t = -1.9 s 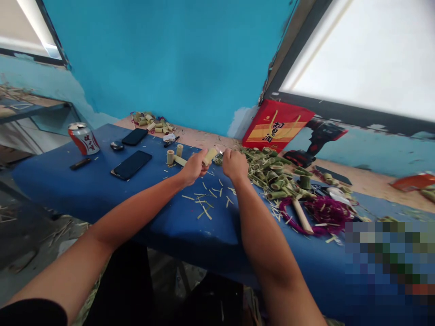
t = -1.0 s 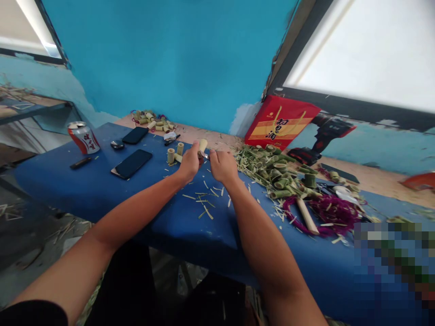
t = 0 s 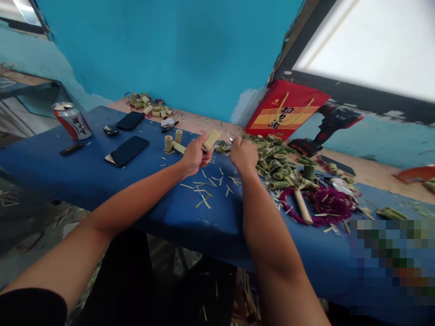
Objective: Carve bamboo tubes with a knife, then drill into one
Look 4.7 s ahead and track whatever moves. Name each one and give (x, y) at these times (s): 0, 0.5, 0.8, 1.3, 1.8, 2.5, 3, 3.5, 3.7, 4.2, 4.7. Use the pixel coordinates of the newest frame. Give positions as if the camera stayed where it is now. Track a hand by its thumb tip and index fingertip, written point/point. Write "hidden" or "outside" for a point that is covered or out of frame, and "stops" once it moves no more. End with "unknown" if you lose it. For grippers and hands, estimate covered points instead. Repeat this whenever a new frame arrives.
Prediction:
short peeled bamboo tube: (211, 140) (204, 138) (204, 138) (204, 137) (212, 145) (203, 139) (201, 135) (210, 145) (200, 137) (210, 139) (207, 136)
red-handled carving knife: (232, 141) (210, 143) (219, 137) (210, 142) (234, 135) (205, 144) (203, 144) (239, 137) (212, 142) (222, 134) (210, 141)
right hand: (236, 137)/(230, 147) (213, 137)/(211, 149) (229, 135)/(225, 144) (215, 137)/(212, 148) (241, 132)/(235, 141) (212, 138)/(209, 149) (211, 139)/(207, 150) (244, 134)/(237, 143) (219, 136)/(214, 148) (232, 132)/(226, 143) (217, 136)/(213, 148)

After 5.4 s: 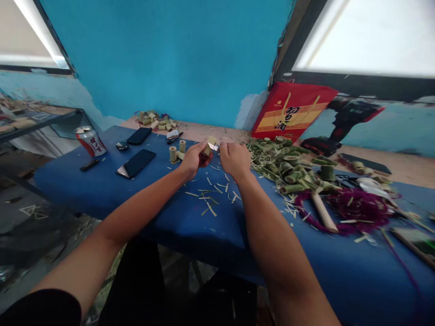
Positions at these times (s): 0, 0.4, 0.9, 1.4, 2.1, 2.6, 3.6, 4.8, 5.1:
short peeled bamboo tube: (209, 146) (217, 153) (201, 144) (205, 146) (207, 151) (208, 149) (208, 144) (211, 142) (213, 146)
red-handled carving knife: (215, 148) (241, 138) (211, 150) (208, 153) (234, 143) (210, 151) (229, 140) (219, 148) (223, 146)
left hand: (206, 142)/(209, 150) (213, 150)/(216, 155) (197, 138)/(201, 149) (201, 138)/(202, 153) (206, 145)/(214, 152) unknown
right hand: (222, 143)/(221, 153) (248, 139)/(245, 149) (217, 144)/(215, 156) (217, 146)/(217, 155) (242, 139)/(237, 150) (220, 144)/(220, 154) (234, 136)/(228, 141) (222, 143)/(220, 158) (231, 140)/(227, 152)

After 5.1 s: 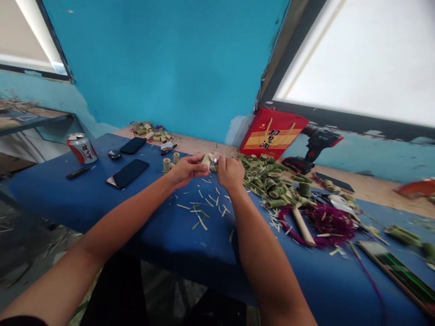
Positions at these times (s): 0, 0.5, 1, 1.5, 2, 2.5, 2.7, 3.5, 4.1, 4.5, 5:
short peeled bamboo tube: (207, 160) (206, 157) (208, 162) (205, 157) (206, 159) (205, 162) (215, 170) (203, 161) (201, 159) (202, 161) (203, 165)
red-handled carving knife: (215, 160) (212, 163) (222, 157) (211, 164) (210, 167) (215, 162) (235, 158) (207, 168) (211, 160) (205, 167) (209, 165)
left hand: (210, 170)/(213, 160) (208, 168)/(208, 149) (212, 176)/(212, 156) (210, 173)/(209, 147) (210, 175)/(210, 151) (210, 177)/(212, 156) (215, 184)/(217, 161) (208, 175)/(207, 152) (209, 172)/(207, 151) (206, 175)/(205, 154) (207, 176)/(209, 161)
right hand: (223, 155)/(219, 166) (215, 156)/(213, 172) (227, 153)/(222, 165) (213, 157)/(211, 170) (214, 160)/(214, 172) (223, 156)/(220, 166) (239, 154)/(233, 164) (214, 161)/(216, 169) (219, 157)/(216, 166) (210, 161)/(210, 170) (215, 160)/(215, 168)

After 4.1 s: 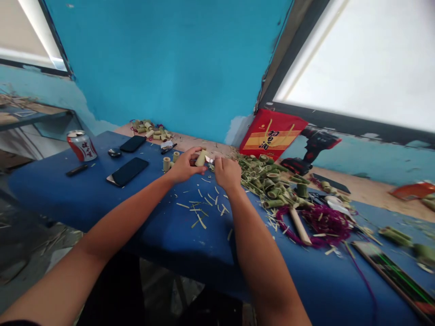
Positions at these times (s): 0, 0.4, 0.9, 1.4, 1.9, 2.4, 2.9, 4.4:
short peeled bamboo tube: (201, 158) (201, 160) (203, 165) (204, 168) (202, 162) (206, 167) (198, 155) (200, 169)
red-handled carving knife: (211, 160) (204, 167) (209, 165) (218, 158) (205, 167) (222, 159) (208, 156) (207, 163)
left hand: (208, 172)/(207, 151) (206, 175)/(205, 154) (206, 176)/(209, 161) (207, 181)/(210, 164) (207, 175)/(204, 154) (210, 181)/(210, 159) (204, 158)/(200, 150) (204, 158)/(204, 159)
right hand: (219, 157)/(215, 166) (210, 161)/(209, 170) (215, 160)/(214, 168) (228, 157)/(225, 166) (211, 163)/(209, 171) (230, 157)/(226, 166) (210, 160)/(209, 162) (206, 164)/(212, 174)

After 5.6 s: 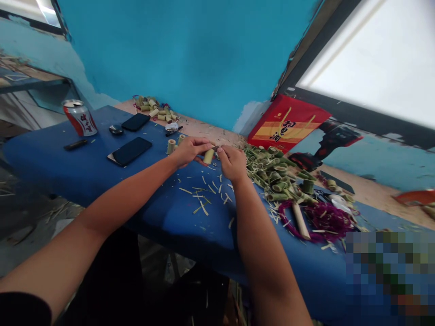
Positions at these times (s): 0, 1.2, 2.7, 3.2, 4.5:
short peeled bamboo tube: (209, 155) (207, 154) (201, 142) (205, 150) (196, 136)
red-handled carving knife: (217, 149) (214, 148) (206, 155) (212, 150) (194, 164)
left hand: (213, 147)/(215, 147) (211, 144)/(214, 144) (202, 132)/(204, 132) (210, 140)/(211, 139) (196, 127)/(199, 127)
right hand: (217, 149)/(220, 160) (217, 148)/(219, 160) (208, 151)/(207, 163) (209, 150)/(216, 161) (197, 160)/(205, 169)

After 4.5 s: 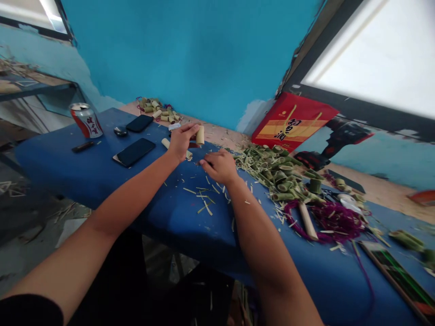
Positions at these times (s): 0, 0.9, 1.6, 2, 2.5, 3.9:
short peeled bamboo tube: (200, 135) (206, 149) (210, 152) (209, 152) (208, 148) (204, 142)
red-handled carving knife: (198, 163) (213, 152) (219, 147) (216, 152) (221, 146) (215, 153)
left hand: (199, 126)/(203, 127) (208, 141)/(207, 141) (213, 142)/(213, 143) (207, 141)/(211, 141) (208, 140)/(212, 139) (204, 132)/(207, 133)
right hand: (201, 160)/(209, 168) (211, 152)/(215, 164) (218, 149)/(220, 157) (211, 153)/(212, 163) (222, 149)/(221, 158) (218, 154)/(218, 159)

